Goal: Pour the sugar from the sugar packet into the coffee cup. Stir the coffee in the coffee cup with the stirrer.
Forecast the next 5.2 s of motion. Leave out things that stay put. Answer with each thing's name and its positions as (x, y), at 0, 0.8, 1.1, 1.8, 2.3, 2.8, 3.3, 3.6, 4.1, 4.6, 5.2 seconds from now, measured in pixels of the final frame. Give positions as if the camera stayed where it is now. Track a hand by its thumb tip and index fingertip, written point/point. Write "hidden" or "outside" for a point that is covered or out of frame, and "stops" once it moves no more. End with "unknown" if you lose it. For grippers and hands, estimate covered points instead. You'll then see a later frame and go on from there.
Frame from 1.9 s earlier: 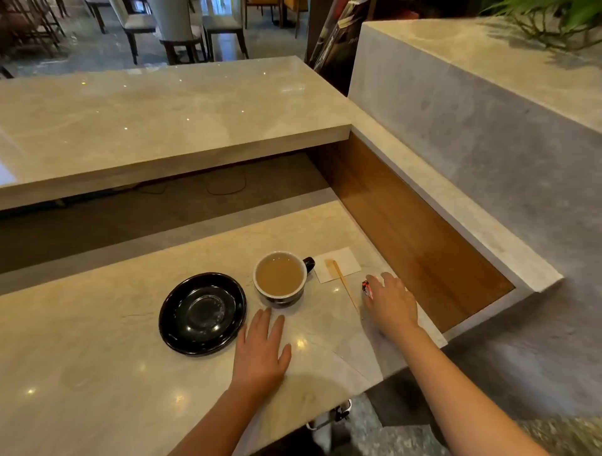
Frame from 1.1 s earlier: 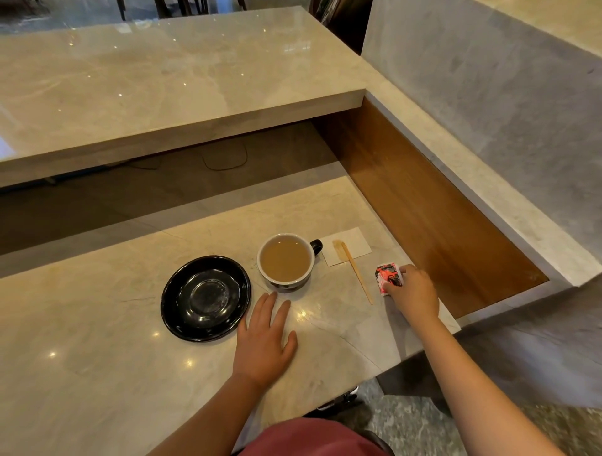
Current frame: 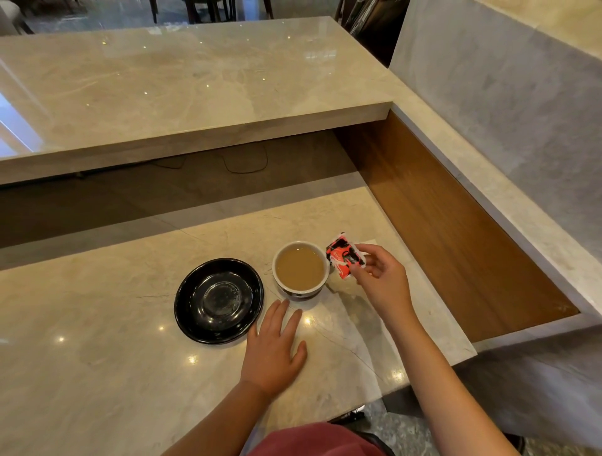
red and black sugar packet: (344, 256) (311, 257) (318, 255) (394, 260) (411, 288) stops
wooden stirrer: (372, 284) (372, 284) (372, 284) (372, 284) (372, 284) (372, 284) (372, 284) (369, 283) (380, 273) (348, 265) (300, 254)
right hand: (351, 266)/(351, 245) (330, 257)/(310, 240) (333, 258)/(322, 241) (400, 271)/(397, 264) (424, 288)/(424, 281) (391, 309)/(396, 290) (372, 308)/(379, 304) (373, 299)/(379, 302) (392, 294)/(390, 299) (364, 270)/(361, 268) (317, 246)/(309, 243)

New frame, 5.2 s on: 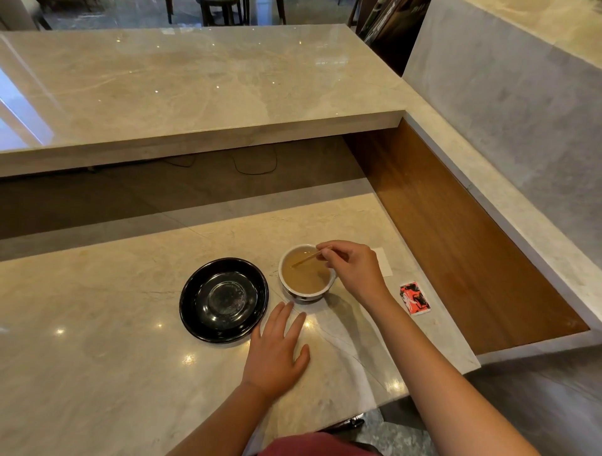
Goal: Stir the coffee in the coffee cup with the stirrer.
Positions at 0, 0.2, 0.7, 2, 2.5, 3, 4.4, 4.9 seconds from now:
wooden stirrer: (309, 258) (316, 255) (329, 276) (315, 274) (324, 261) (327, 278) (321, 274) (357, 266)
right hand: (325, 250)/(317, 247) (337, 246)/(326, 249) (343, 263)/(331, 267) (335, 257)/(324, 261) (336, 259)/(328, 258) (348, 260)/(337, 264) (348, 270)/(336, 269) (391, 265)/(379, 261)

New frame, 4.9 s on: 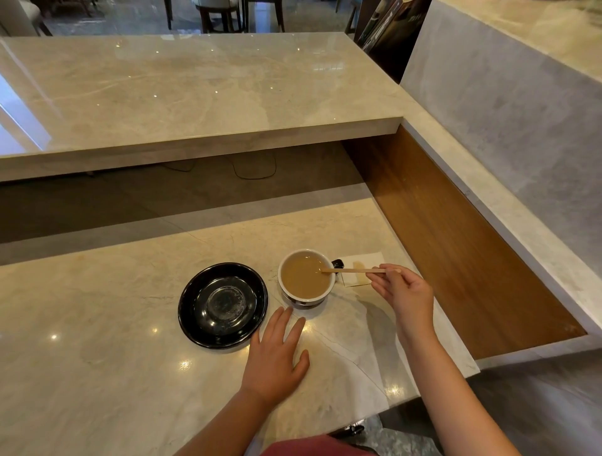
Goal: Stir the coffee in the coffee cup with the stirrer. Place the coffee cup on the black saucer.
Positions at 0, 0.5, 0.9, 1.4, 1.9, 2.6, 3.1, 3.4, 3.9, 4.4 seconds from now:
wooden stirrer: (356, 271) (382, 261) (368, 276) (370, 289) stops
black and white coffee cup: (307, 277) (307, 277) (307, 277) (307, 277) (307, 277) (302, 279) (303, 281) (268, 275) (217, 293) (217, 296)
left hand: (305, 351)/(300, 322) (305, 352)/(300, 322) (304, 352)/(299, 322) (305, 350)/(300, 320) (304, 351)/(298, 320) (267, 394)/(268, 350) (262, 399)/(264, 354) stops
right hand: (389, 269)/(377, 265) (411, 261)/(402, 254) (383, 296)/(375, 289) (381, 332)/(376, 319) (361, 321)/(360, 300) (303, 309)/(283, 249) (296, 314)/(286, 254) (262, 309)/(251, 244) (217, 325)/(198, 264) (214, 327)/(197, 269)

